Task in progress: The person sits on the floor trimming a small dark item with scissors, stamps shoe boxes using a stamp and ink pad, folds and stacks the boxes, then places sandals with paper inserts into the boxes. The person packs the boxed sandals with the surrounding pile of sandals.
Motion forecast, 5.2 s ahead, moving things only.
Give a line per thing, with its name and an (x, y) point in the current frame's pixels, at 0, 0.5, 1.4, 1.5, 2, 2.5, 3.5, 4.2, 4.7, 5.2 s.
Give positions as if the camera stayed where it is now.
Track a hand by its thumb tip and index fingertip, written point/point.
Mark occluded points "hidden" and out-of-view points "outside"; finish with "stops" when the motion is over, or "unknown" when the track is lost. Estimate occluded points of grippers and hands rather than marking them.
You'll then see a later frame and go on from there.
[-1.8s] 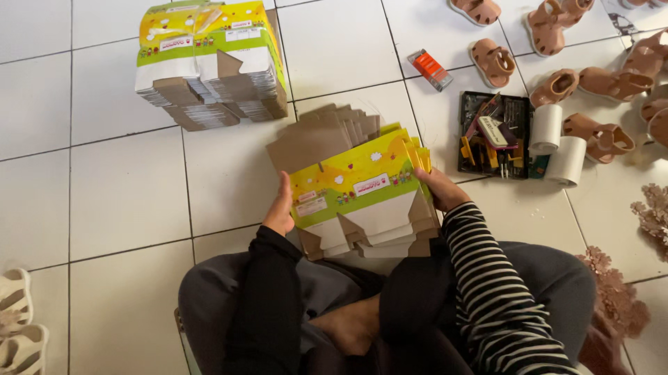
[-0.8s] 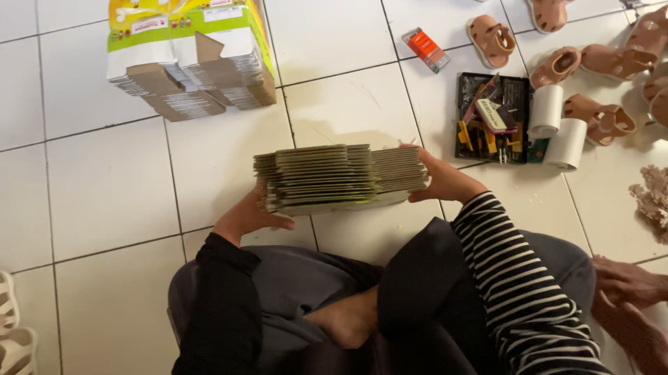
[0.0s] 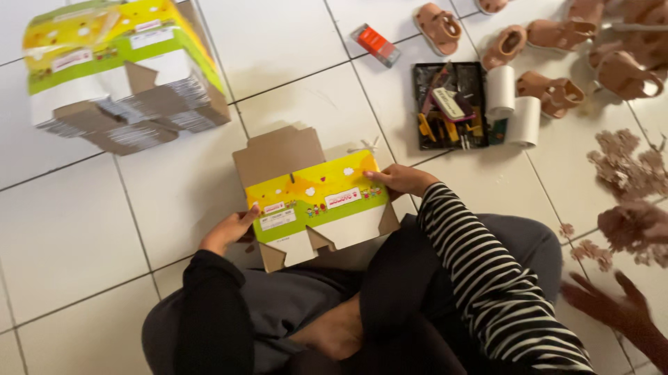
stack of flat yellow-green shoe boxes: (315, 200) (312, 206) (315, 203) (317, 202) (316, 187) (306, 192) (216, 256) (200, 263) (205, 254) (211, 254)
white roll of label stickers: (500, 92) (500, 92) (470, 79) (414, 106) (184, 310) stops
left hand: (260, 203)/(261, 220) (252, 199)/(250, 210) (259, 193)/(257, 201) (261, 190)/(259, 199) (273, 202)/(254, 200) (247, 224)/(249, 217) (198, 303)/(193, 314) (145, 315)/(163, 313) (147, 307)/(164, 292) (154, 299)/(175, 306)
right hand: (368, 173)/(378, 190) (527, 224)/(531, 194) (495, 112)/(495, 90) (453, 134)/(447, 118) (363, 147)/(356, 147) (347, 152)/(349, 161) (241, 235)/(239, 227) (255, 198)/(275, 183) (221, 212)/(252, 191) (250, 201)/(244, 206)

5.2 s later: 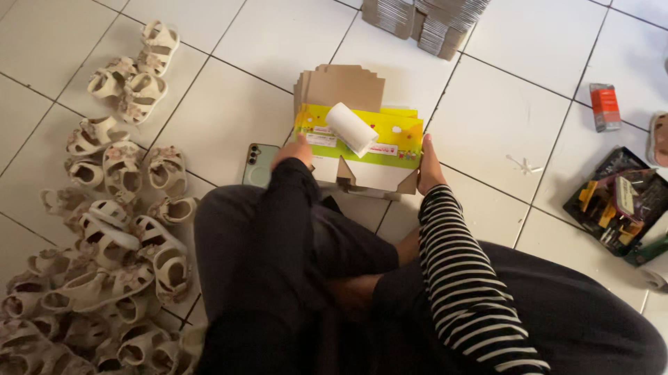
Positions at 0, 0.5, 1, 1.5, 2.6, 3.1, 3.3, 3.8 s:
stack of flat yellow-green shoe boxes: (358, 135) (357, 137) (359, 135) (360, 133) (359, 128) (345, 166) stops
cream sandal with flowers: (172, 210) (172, 210) (172, 210) (165, 195) (172, 189) stops
cream sandal with flowers: (172, 266) (172, 266) (172, 266) (112, 211) (110, 203) stops
left hand: (303, 126)/(298, 146) (209, 272)/(202, 263) (233, 291)/(226, 271) (180, 221)/(161, 216) (308, 129)/(289, 131) (302, 170)/(290, 164) (302, 175)/(293, 163) (297, 156)/(290, 150)
right hand: (427, 124)/(406, 128) (434, 122)/(410, 133) (429, 123)/(408, 130) (430, 128)/(408, 134) (416, 104)/(398, 113) (401, 143)/(390, 146) (402, 151)/(396, 150) (406, 141)/(389, 145)

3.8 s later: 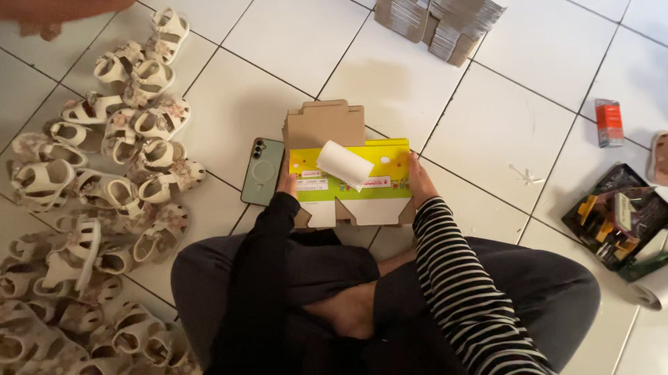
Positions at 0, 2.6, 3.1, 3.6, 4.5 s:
strapped bundle of flat shoe boxes: (438, 26) outside (453, 15) (437, 61) (452, 60)
left hand: (300, 155)/(293, 149) (312, 189)/(282, 166) (310, 187)/(281, 164) (309, 179)/(281, 156) (313, 172)/(283, 148)
right hand: (411, 148)/(393, 151) outside outside (438, 115)/(440, 111) (494, 3)/(492, 7)

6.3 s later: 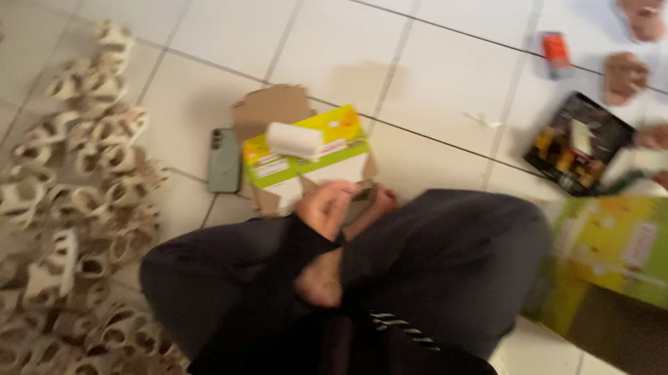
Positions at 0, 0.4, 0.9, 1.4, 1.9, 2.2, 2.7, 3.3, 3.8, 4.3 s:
white roll of label stickers: (295, 141) (295, 141) (310, 146) (316, 149) (324, 162) (321, 170) (323, 174) (315, 175) (320, 168) (315, 166)
left hand: (343, 194)/(350, 191) (277, 178)/(280, 176) (298, 159)/(309, 158) (271, 168)/(277, 168) (271, 173)/(269, 176) (269, 183)/(264, 187) (271, 189)/(264, 191) (271, 195)/(261, 196) (272, 185)/(263, 185) (142, 188)/(136, 184)
right hand: (602, 283)/(609, 276) (333, 155)/(327, 134) (329, 155)/(338, 133) (371, 130)/(374, 136) (387, 149)/(392, 153) (381, 163)/(385, 166) (386, 168)/(390, 168) (346, 173)/(344, 160) (292, 203)/(278, 181) (313, 184)/(306, 157)

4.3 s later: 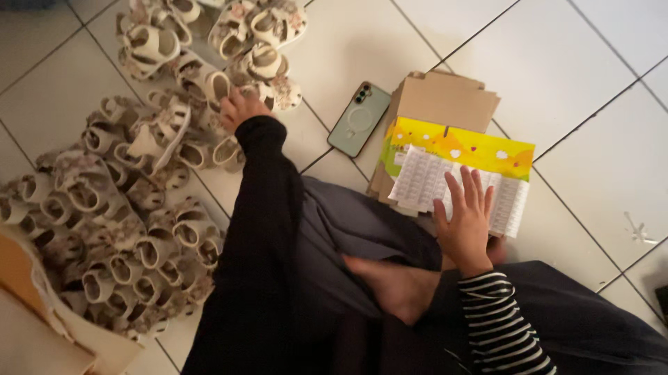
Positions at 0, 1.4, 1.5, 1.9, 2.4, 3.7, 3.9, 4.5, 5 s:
white roll of label stickers: (459, 192) (465, 196) (466, 197) (467, 184) (474, 187) (487, 188) (489, 189) (497, 187) (495, 186)
cream sandal with flowers: (266, 98) (335, 134) (339, 131) (369, 139) (395, 148) (403, 154) (402, 156) (424, 162) (422, 161)
left hand: (262, 103)/(257, 96) (322, 138)/(338, 119) (323, 139)/(340, 114) (359, 141)/(378, 127) (393, 155)/(375, 132) (407, 166)/(393, 139) (405, 166)/(392, 140) (410, 160)/(425, 158) (409, 157)/(423, 157)
right hand: (436, 202)/(448, 174) (416, 202)/(420, 191) (398, 201)/(407, 186) (394, 202)/(405, 176) (439, 208)/(453, 194) (436, 206)/(448, 200) (436, 206)/(446, 201) (444, 205)/(451, 195) (439, 206)/(445, 202)

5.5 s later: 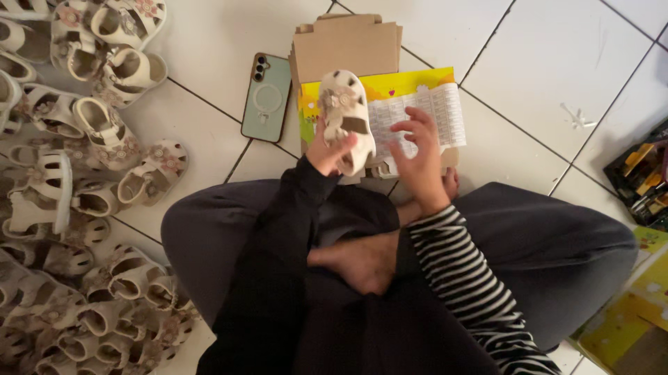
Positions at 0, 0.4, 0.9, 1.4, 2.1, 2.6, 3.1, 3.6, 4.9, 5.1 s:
cream sandal with flowers: (345, 120) (361, 127) (370, 131) (367, 130) (363, 127) (433, 132) (613, 32) (603, 29) (612, 18) (612, 18)
cream sandal with flowers: (152, 173) (152, 173) (152, 173) (152, 173) (152, 173) (152, 173) (152, 173) (152, 173) (230, 109) (323, 117)
left hand: (351, 140)/(337, 109) (374, 172)/(343, 112) (373, 182)/(348, 110) (371, 180)/(346, 110) (364, 173)/(342, 111) (351, 181)/(358, 123) (314, 141)/(329, 118) (314, 134)/(329, 112) (225, 100)/(195, 76) (296, 128)/(294, 84)
right hand: (388, 145)/(393, 133) (405, 148)/(399, 140) (391, 153)/(380, 138) (384, 151)/(376, 136) (363, 150)/(358, 131) (440, 154)/(439, 145) (599, 51)/(609, 39) (592, 46)/(617, 20) (462, 105)/(457, 90) (411, 153)/(407, 117)

